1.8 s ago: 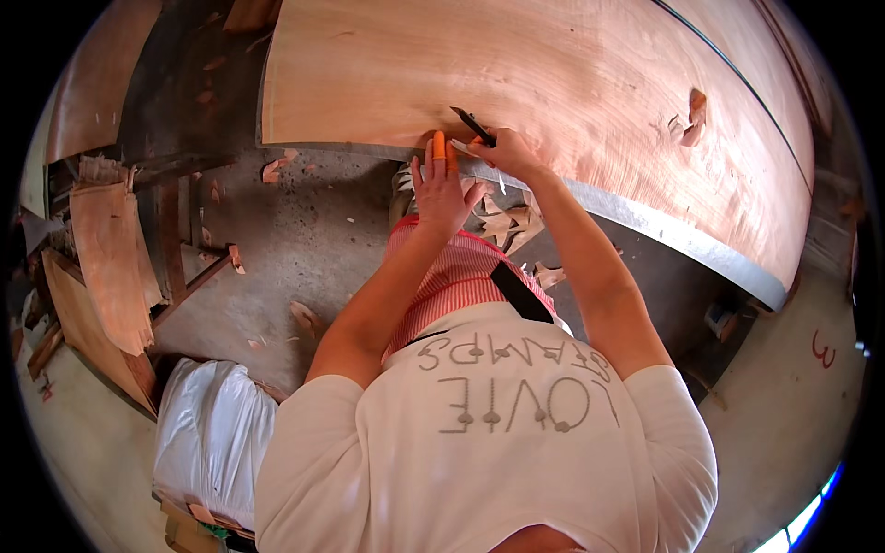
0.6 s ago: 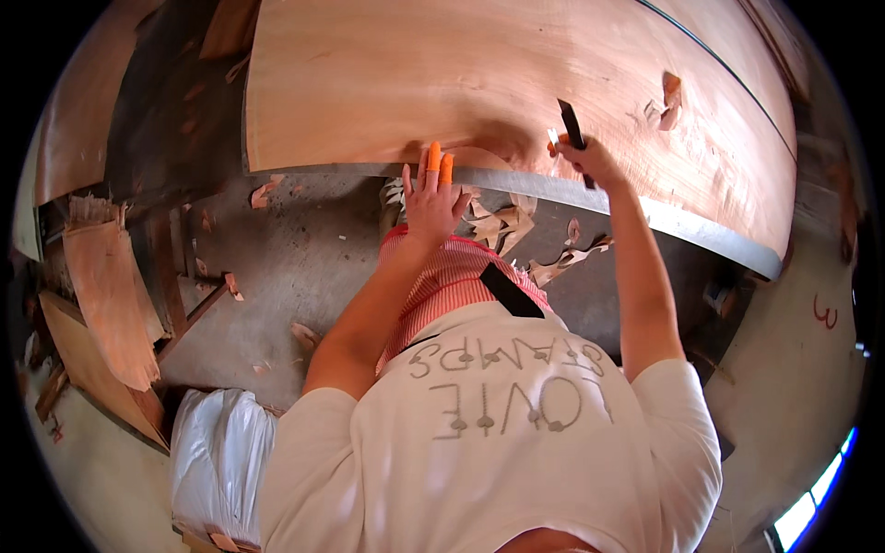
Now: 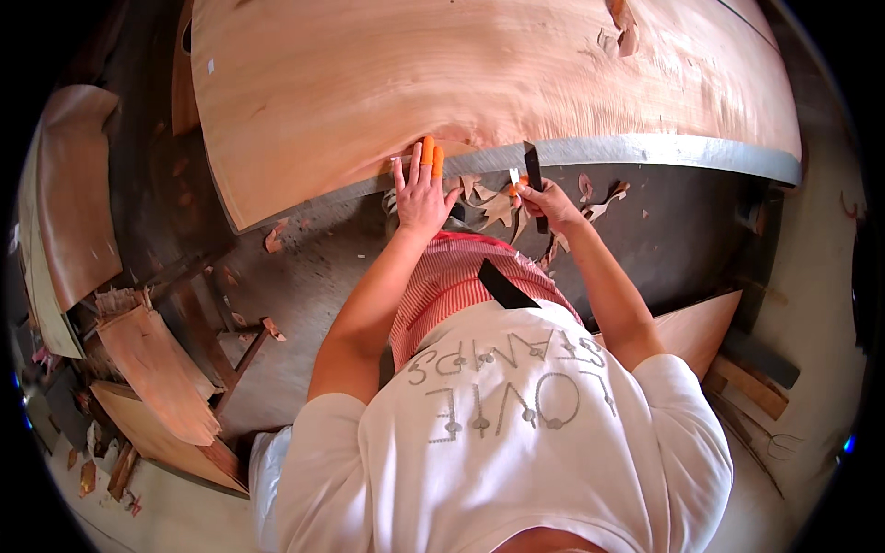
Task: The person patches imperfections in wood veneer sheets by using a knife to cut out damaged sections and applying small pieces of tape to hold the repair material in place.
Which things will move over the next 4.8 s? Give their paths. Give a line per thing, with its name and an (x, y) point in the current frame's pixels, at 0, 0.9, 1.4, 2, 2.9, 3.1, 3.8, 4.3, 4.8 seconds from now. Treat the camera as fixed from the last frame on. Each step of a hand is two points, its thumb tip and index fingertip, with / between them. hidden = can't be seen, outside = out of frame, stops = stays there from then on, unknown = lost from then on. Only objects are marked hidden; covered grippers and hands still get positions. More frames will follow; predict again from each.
black utility knife: (535, 180) (461, 125) (500, 114) (489, 125) (586, 105) (578, 162) (507, 284) (518, 316) (562, 290)
large taped veneer sheet: (463, 72) (463, 72) (463, 72) (463, 72) (463, 72) (463, 72) (489, 31) (489, 15) outside
small white tape strip: (514, 176) hidden hidden (402, 161) (402, 161) (402, 161) (402, 161) (402, 161) hidden
left hand: (460, 192)/(438, 151) (441, 182)/(430, 156) (444, 184)/(434, 145) (486, 192)/(473, 148) (442, 173)/(425, 136) (372, 179)/(350, 144) (240, 201)/(230, 201) (233, 180)/(225, 189) (190, 45)/(204, 39)
right hand: (519, 185)/(513, 195) (446, 148)/(451, 153) (501, 133)/(503, 134) (486, 143)/(492, 140) (573, 107)/(567, 109) (572, 157)/(566, 161) (492, 301)/(503, 307) (512, 300)/(503, 311) (554, 287)/(548, 290)

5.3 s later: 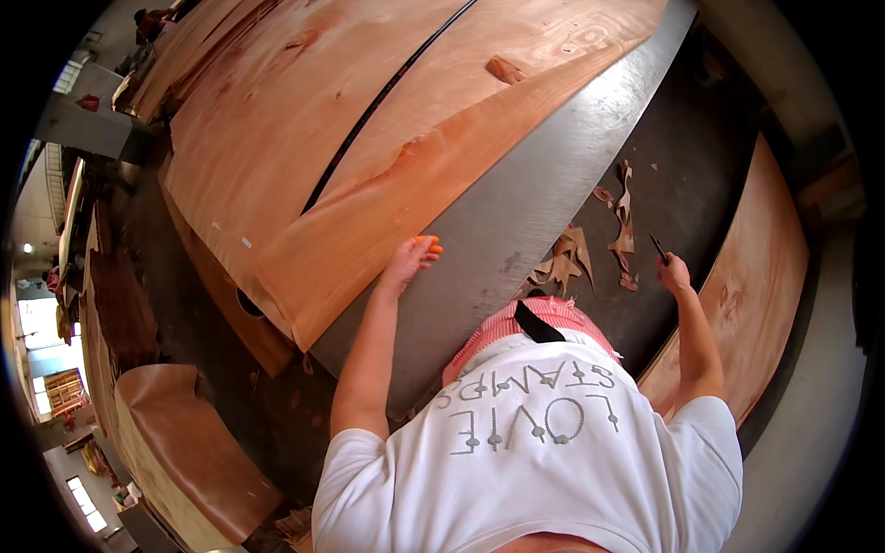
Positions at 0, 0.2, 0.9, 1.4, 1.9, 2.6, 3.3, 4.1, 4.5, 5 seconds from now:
black utility knife: (661, 252) (636, 259) (623, 101) (624, 65) (661, 130) (716, 221) (686, 122) (704, 146) (713, 159) (640, 101)
large taped veneer sheet: (436, 159) (436, 159) (542, 38) (576, 32) (601, 69) (585, 82) (593, 57) (602, 113) (628, 99) (609, 94)
left hand: (426, 235)/(434, 240) (444, 235)/(456, 247) (420, 200)/(433, 199) (416, 212)/(419, 216) (461, 276)/(463, 273) (560, 275)/(564, 275) (552, 186)/(553, 186) (611, 260)/(614, 260) (634, 235)/(633, 251) (605, 200)/(599, 206)
right hand: (659, 261)/(663, 266) (636, 260)/(634, 262) (612, 103)/(605, 105) (615, 57)/(615, 64) (655, 120)/(649, 125) (710, 215)/(706, 215) (684, 110)/(676, 114) (693, 136)/(696, 140) (708, 145)/(705, 151) (647, 100)/(634, 90)

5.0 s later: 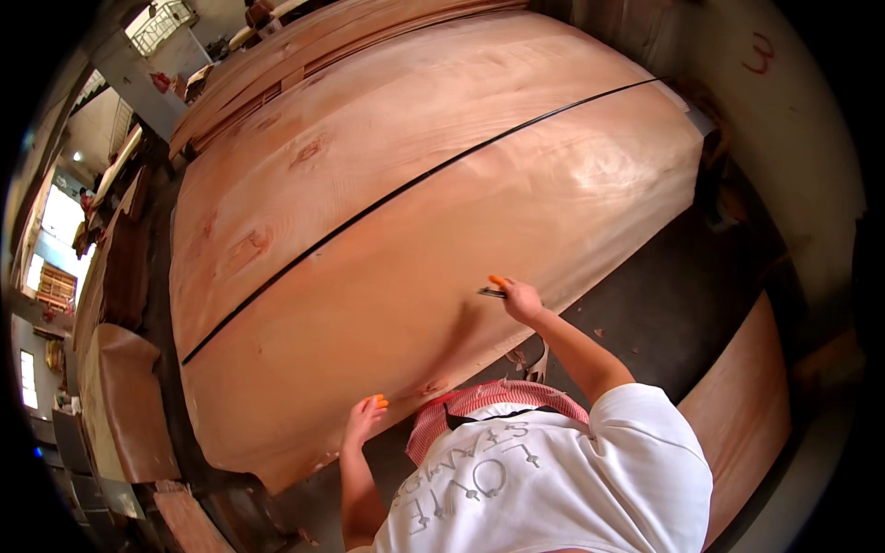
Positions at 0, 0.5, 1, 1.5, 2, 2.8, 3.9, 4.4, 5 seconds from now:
black utility knife: (496, 293) (444, 268) (443, 274) (514, 305) (483, 268) (514, 278) (457, 295) (344, 459) (266, 432)
large taped veneer sheet: (449, 283) (434, 280) (412, 289) (404, 318) (439, 321) hidden hidden hidden hidden
large veneer sheet with knot holes: (353, 152) (353, 152) (353, 152) (353, 152) (353, 152) (370, 299) (331, 317) (295, 349) (295, 349)
long black strip with green tip: (420, 178) (420, 178) (420, 178) (420, 178) (430, 257) (357, 238) (331, 250) stops
left hand: (372, 395)/(380, 396) (290, 337)/(280, 334) (297, 343)/(276, 333) (361, 397)/(333, 380) (308, 353)/(300, 341) (289, 284)/(286, 278) (316, 418)/(294, 410) (296, 485)/(293, 478) (264, 496)/(264, 491)
right hand: (509, 293)/(495, 279) (443, 269)/(438, 254) (443, 273)/(440, 253) (530, 305)/(514, 280) (497, 268)/(484, 246) (518, 281)/(514, 260) (462, 300)/(453, 289) (351, 477)/(355, 473) (270, 447)/(270, 445)

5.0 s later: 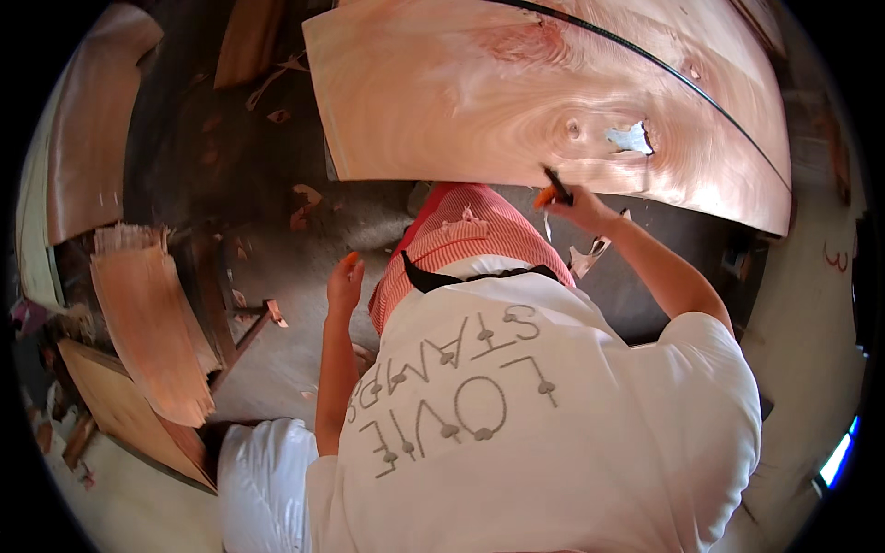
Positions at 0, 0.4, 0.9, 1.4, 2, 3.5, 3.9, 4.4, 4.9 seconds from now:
black utility knife: (559, 187) (521, 72) outside outside outside (183, 265) (138, 310) (147, 341) (252, 269)
small veneer patch piece: hidden hidden hidden hidden hidden (141, 323) (141, 323) (142, 349) (328, 353)
small white tape strip: (548, 224) (437, 78) outside outside outside stops
left hand: (362, 264)/(355, 254) (347, 154)/(343, 148) (284, 96)/(287, 96) (241, 68)/(248, 68) outside outside (316, 23)/(343, 25) (283, 102)/(303, 111) (360, 204)/(360, 207)
right hand: (549, 210)/(541, 204) (496, 77)/(488, 72) outside outside outside (184, 251)/(188, 266) (144, 299)/(132, 306) (147, 329)/(148, 334) (243, 280)/(250, 294)

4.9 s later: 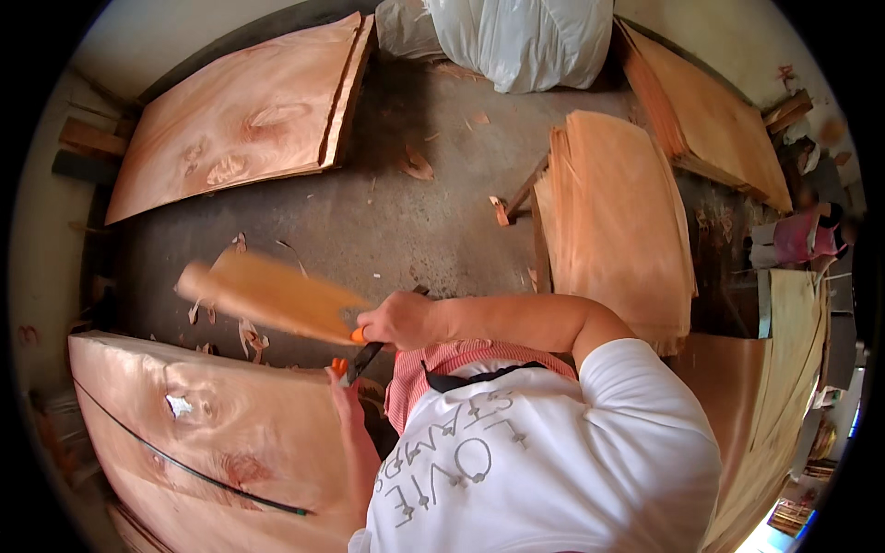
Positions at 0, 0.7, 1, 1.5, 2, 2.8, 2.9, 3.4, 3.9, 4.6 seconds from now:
black utility knife: (362, 359) (246, 167) (214, 174) (129, 252) (112, 362) (148, 372) (150, 375) (135, 369) (135, 387) (159, 409)
small veneer patch piece: (274, 297) (171, 211) (168, 276) (147, 319) (136, 396) (191, 382) (198, 388) (178, 372) (183, 364) (209, 378)
left hand: (329, 367)/(339, 359) (172, 275)/(176, 276) (149, 326)/(151, 327) (143, 351)/(146, 355) (134, 431)/(131, 436) (184, 389)/(192, 405) (205, 411)/(208, 428) (176, 383)/(178, 386) (187, 396)/(194, 398) (206, 393)/(210, 410)
right hand: (382, 345)/(374, 333) (247, 173)/(239, 157) (215, 183)/(214, 180) (133, 264)/(128, 265) (118, 367)/(119, 372) (150, 366)/(156, 374) (152, 367)/(158, 374) (141, 364)/(143, 371) (143, 385)/(145, 384) (163, 406)/(163, 403)

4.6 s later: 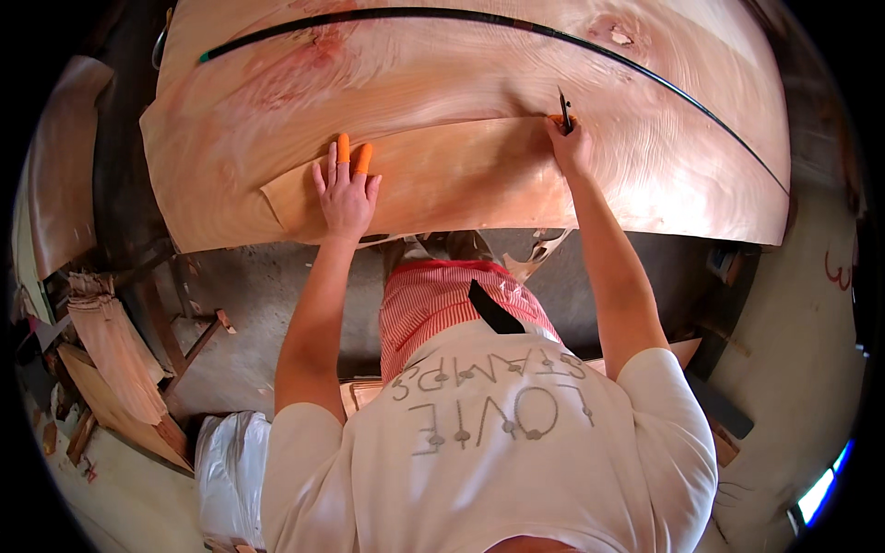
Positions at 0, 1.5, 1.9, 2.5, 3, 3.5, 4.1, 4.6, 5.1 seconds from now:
black utility knife: (564, 113) (413, 201) (508, 192) (429, 143) (384, 129) (443, 119) (525, 127) (552, 186) (552, 118)
left hand: (378, 177)/(366, 151) (353, 167)/(324, 150) (354, 171)/(319, 153) (359, 170)/(322, 152) (362, 168)/(322, 150) (395, 165)/(393, 139) (439, 165)/(440, 136) stops
right hand: (547, 121)/(555, 124) (434, 221)/(418, 208) (544, 191)/(505, 191) (467, 136)/(437, 137) (422, 115)/(405, 120) (482, 120)/(450, 111) (541, 134)/(534, 123) (562, 213)/(561, 200) (551, 131)/(552, 110)

